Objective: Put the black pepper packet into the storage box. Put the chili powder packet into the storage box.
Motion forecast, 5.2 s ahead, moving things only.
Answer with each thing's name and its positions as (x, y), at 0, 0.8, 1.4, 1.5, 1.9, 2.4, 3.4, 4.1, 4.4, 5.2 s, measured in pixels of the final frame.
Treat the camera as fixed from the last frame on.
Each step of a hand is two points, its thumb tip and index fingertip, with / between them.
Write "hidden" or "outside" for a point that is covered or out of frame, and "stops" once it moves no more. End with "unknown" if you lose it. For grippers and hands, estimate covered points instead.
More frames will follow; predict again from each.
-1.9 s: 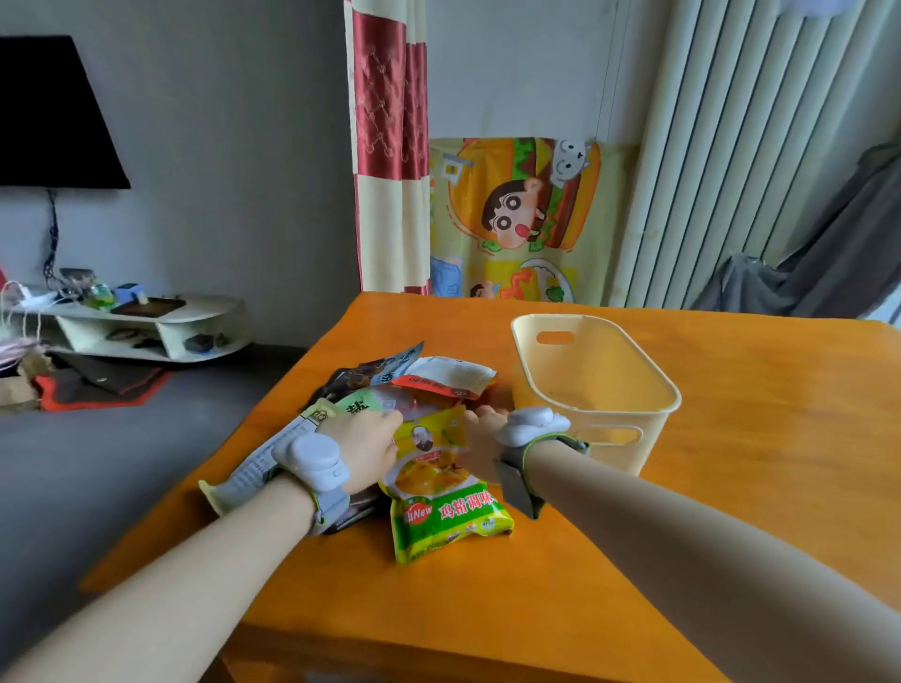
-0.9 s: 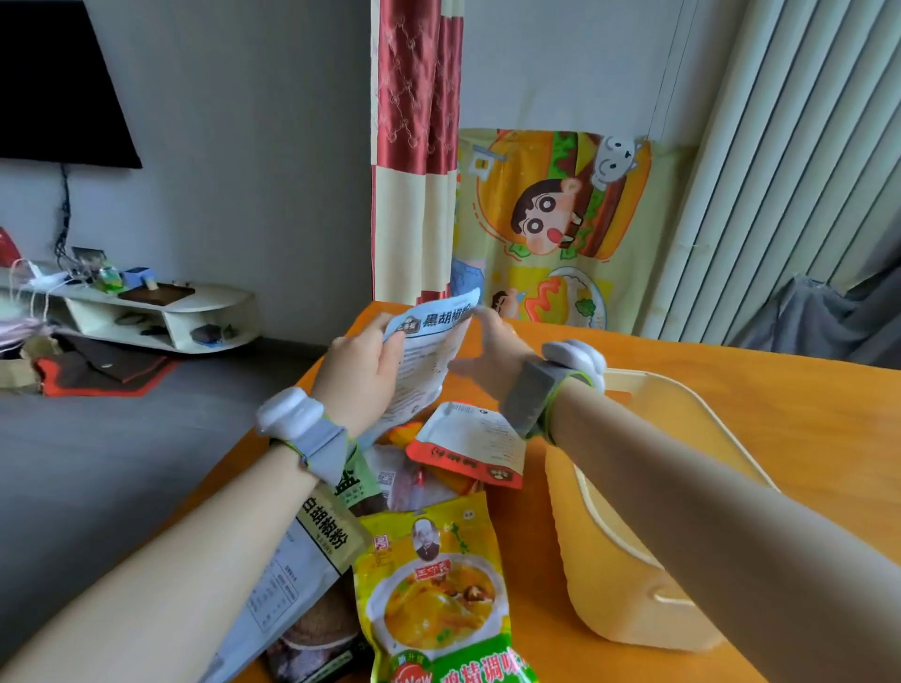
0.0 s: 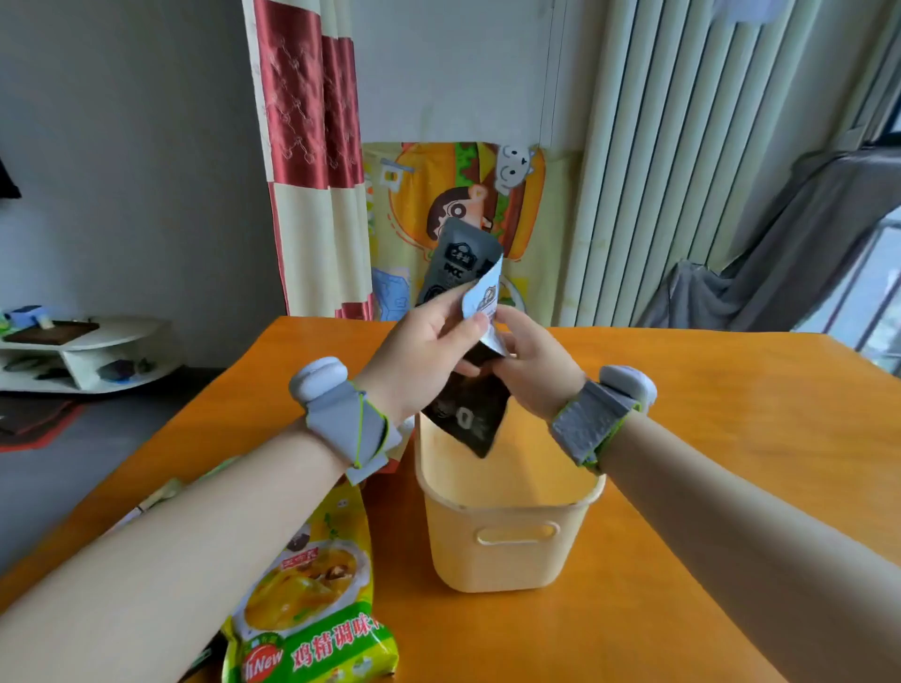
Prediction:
blue and black packet of black pepper: (469, 345) (475, 407) (486, 406) (490, 406) (480, 356) stops
red chili powder packet: (398, 445) (398, 445) (386, 440) (384, 439) (375, 436) (379, 423) (468, 356) (493, 433) (489, 436) (471, 426)
left hand: (484, 315)/(506, 299) (428, 380)/(402, 335) (432, 373)/(427, 346) (426, 368)/(429, 354) (375, 459)/(357, 450) (341, 414)/(363, 414) (444, 359)/(434, 359) (461, 392)/(433, 415) (447, 393)/(427, 406) (340, 426)/(356, 418)
right hand: (494, 357)/(469, 314) (501, 366)/(498, 363) (506, 367)/(528, 348) (495, 359)/(534, 319) (417, 399)/(414, 393) (439, 397)/(445, 405) (501, 326)/(491, 338) (539, 395)/(553, 402) (533, 386)/(551, 393) (372, 438)/(371, 445)

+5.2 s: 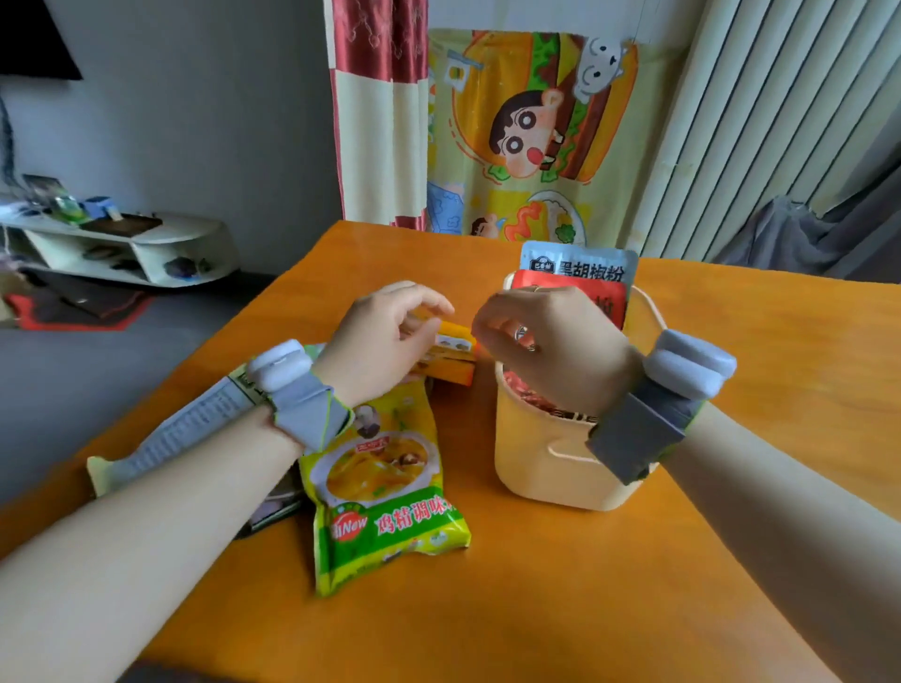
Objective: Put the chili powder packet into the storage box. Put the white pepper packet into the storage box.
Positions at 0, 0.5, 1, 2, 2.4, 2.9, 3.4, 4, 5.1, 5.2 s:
red chili powder packet: (570, 317) (570, 317) (570, 317) (570, 317) (570, 317) (570, 357) (570, 366) (585, 356) (576, 349) (575, 349)
beige white pepper packet: (190, 430) (250, 418) (254, 380) (519, 253) (651, 222) (703, 204) (672, 210) (570, 292) (580, 276) (577, 275)
left hand: (436, 316)/(452, 311) (262, 463)/(239, 423) (258, 448)/(204, 366) (491, 230)/(493, 240) (578, 200)/(591, 227) (559, 303)/(550, 282) (559, 312)/(567, 319) (557, 309)/(550, 303) (537, 275)/(512, 242) (539, 276)/(516, 250)
right hand: (481, 325)/(474, 335) (316, 420)/(317, 415) (302, 390)/(265, 379) (591, 243)/(614, 202) (707, 222)/(704, 225) (730, 219)/(733, 194) (704, 237)/(693, 208) (615, 288)/(621, 276) (622, 303)/(624, 292) (614, 306)/(617, 290)

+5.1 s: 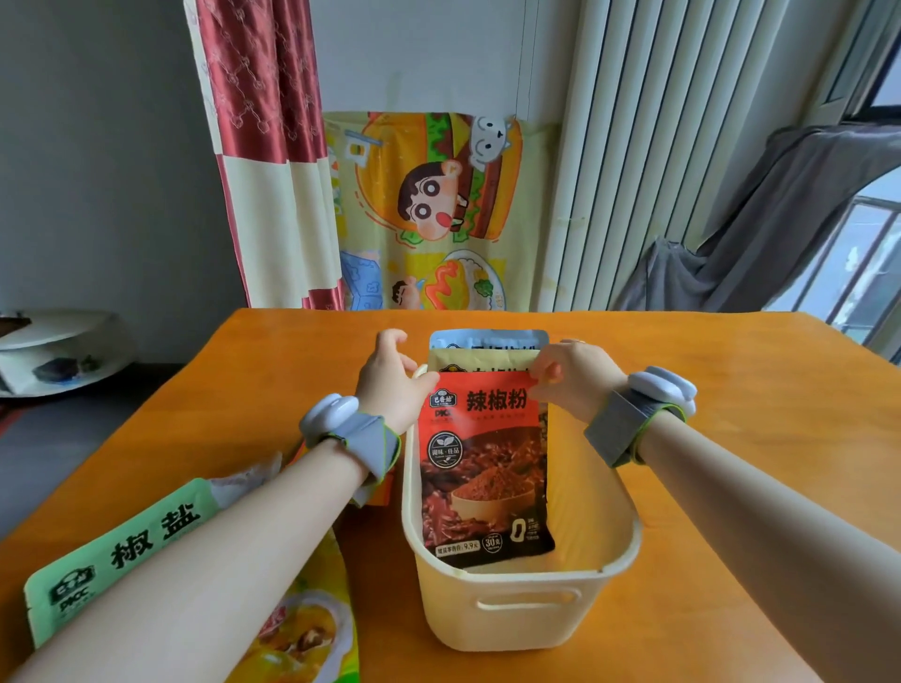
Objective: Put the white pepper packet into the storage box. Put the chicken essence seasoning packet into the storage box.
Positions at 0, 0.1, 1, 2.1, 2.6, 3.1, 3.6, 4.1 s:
red chili powder packet: (484, 465) (483, 464) (459, 451) stops
beige white pepper packet: (483, 362) (480, 361) (489, 360) (451, 397) stops
yellow-green chicken essence packet: (303, 631) (303, 631) (303, 631) (303, 631) (303, 631) (306, 633) (314, 530) (539, 338)
left hand: (436, 369)/(406, 335) (439, 369)/(412, 342) (420, 359)/(433, 369) (327, 443)/(358, 443) (210, 540)/(239, 518) (182, 644)/(160, 580) (249, 541)/(251, 517) (483, 329)/(451, 369)
right hand: (530, 385)/(530, 372) (521, 389)/(522, 370) (532, 372)/(551, 347) (380, 491)/(390, 445) (306, 539)/(325, 516) (290, 615)/(347, 546) (335, 487)/(329, 490) (584, 285)/(578, 270)

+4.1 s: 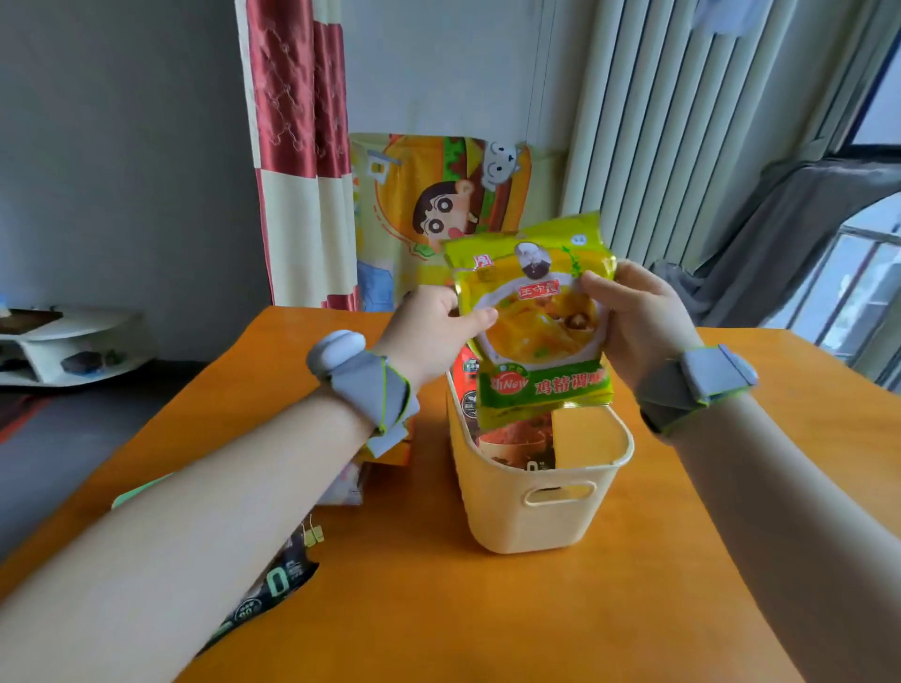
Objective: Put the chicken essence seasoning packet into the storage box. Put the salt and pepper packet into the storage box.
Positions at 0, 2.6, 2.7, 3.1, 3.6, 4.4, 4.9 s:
yellow-green chicken essence packet: (538, 321) (460, 469) stops
green salt and pepper packet: (260, 570) (260, 570) (260, 570) (186, 562) (200, 579) (368, 341) (542, 322)
left hand: (495, 311)/(469, 339) (374, 427)/(379, 390) (337, 446)/(345, 416) (172, 561)/(184, 505) (213, 552)/(210, 536) (334, 315)/(345, 296) (435, 374)/(441, 374)

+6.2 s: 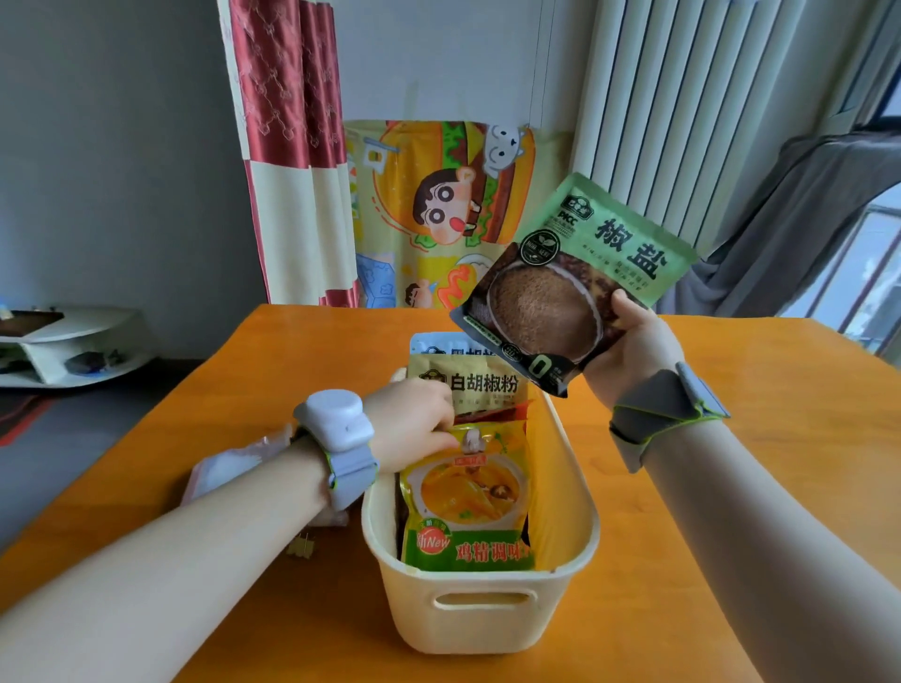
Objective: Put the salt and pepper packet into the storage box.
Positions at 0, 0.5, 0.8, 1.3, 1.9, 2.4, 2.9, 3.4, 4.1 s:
red chili powder packet: (493, 415) (501, 447) (500, 436) (488, 414) (465, 391) stops
yellow-green chicken essence packet: (469, 493) (474, 526) (470, 519) (464, 505) (468, 482) stops
green salt and pepper packet: (570, 284) (458, 375) (467, 401) (468, 388) (464, 364) (461, 364) (464, 367) (478, 364) (451, 383)
left hand: (463, 431)/(437, 435) (455, 470)/(428, 468) (449, 456)/(444, 449) (442, 424)/(448, 425) (445, 374)/(461, 357) (432, 367)/(449, 363) (409, 375)/(422, 371) (415, 369)/(430, 338) (350, 395)/(375, 396)
right hand: (597, 293)/(588, 287) (485, 357)/(477, 341) (491, 400)/(490, 386) (491, 385)/(475, 369) (495, 353)/(494, 372) (492, 363)/(482, 357) (516, 383)/(523, 382) (547, 370)/(540, 373) (453, 374)/(450, 334)

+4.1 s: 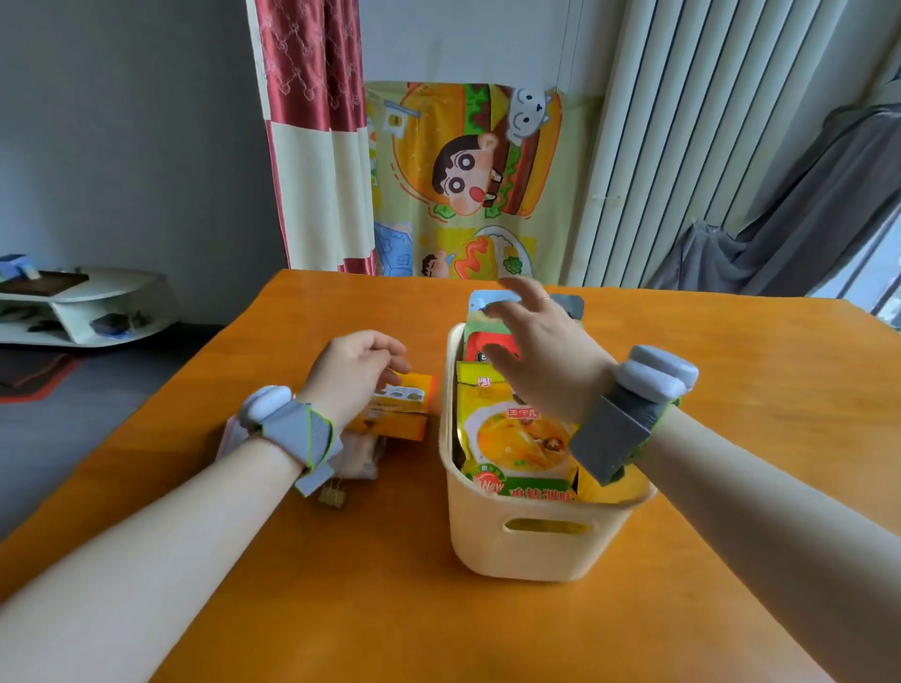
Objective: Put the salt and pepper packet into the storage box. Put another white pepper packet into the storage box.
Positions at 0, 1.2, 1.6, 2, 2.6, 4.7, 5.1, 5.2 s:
yellow-green chicken essence packet: (518, 437) (518, 437) (518, 437) (518, 437) (518, 437) (543, 357) stops
orange-yellow white pepper packet: (397, 406) (376, 396) (297, 334) (346, 320) (463, 291) (514, 432) hidden hidden
left hand: (379, 356)/(404, 358) (292, 465)/(306, 445) (309, 394)/(275, 326) (337, 329)/(328, 304) (417, 269)/(425, 293) (538, 371)/(512, 335) (496, 351)/(512, 335) (502, 349)/(515, 335)
right hand: (484, 336)/(481, 297) (355, 456)/(354, 422) (314, 356)/(309, 299) (371, 293)/(345, 232) (509, 293)/(508, 270) unknown

